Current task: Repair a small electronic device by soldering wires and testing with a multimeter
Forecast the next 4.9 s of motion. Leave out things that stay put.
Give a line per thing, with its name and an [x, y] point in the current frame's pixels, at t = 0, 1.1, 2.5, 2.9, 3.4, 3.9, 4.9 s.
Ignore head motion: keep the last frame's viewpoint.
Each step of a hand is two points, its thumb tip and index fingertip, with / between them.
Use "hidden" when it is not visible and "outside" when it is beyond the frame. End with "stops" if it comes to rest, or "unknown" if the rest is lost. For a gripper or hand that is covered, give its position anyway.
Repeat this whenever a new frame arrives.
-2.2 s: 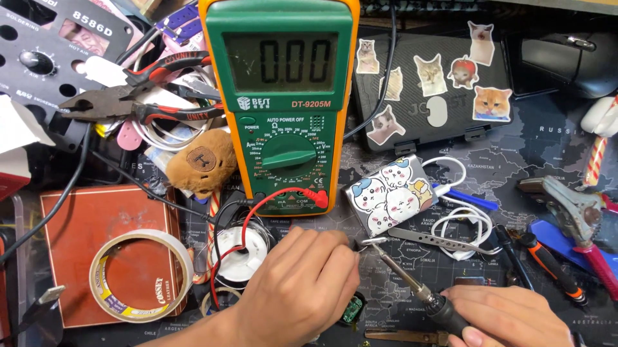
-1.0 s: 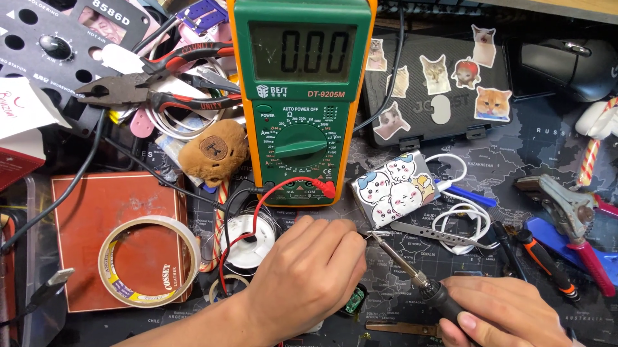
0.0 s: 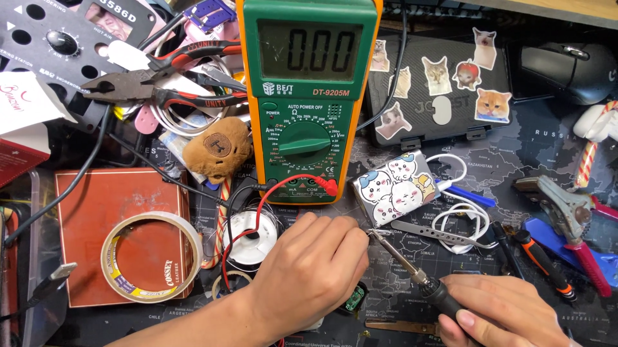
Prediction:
soldering iron with black handle: [428, 285] [441, 288] [434, 282] stops
right hand: [439, 307]/[441, 293] [457, 315]/[475, 311] [451, 310]/[466, 300] stops

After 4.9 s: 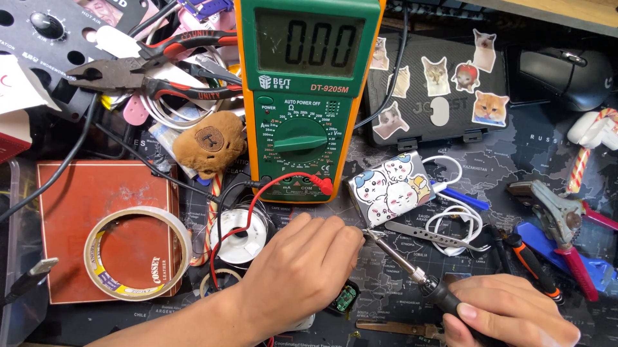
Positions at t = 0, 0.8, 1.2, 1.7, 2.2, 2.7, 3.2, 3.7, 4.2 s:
left hand: [357, 239]/[341, 258] [356, 233]/[342, 249] [347, 223]/[335, 234] [342, 221]/[330, 237] [340, 240]/[346, 226] [343, 244]/[348, 237] [343, 240]/[346, 241] [343, 240]/[346, 239] [337, 238]/[347, 236]

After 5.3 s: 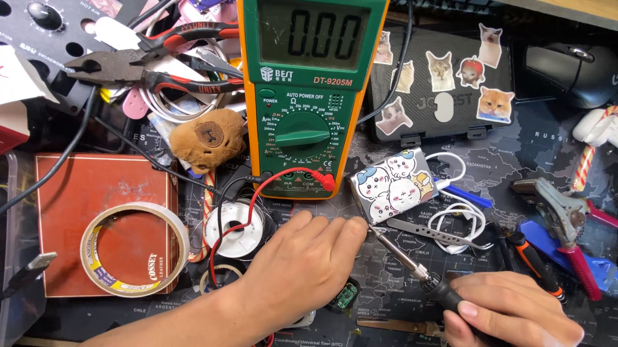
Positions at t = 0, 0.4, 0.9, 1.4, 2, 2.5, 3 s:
left hand: [343, 234]/[350, 234] [343, 233]/[343, 242] [337, 233]/[327, 246] stops

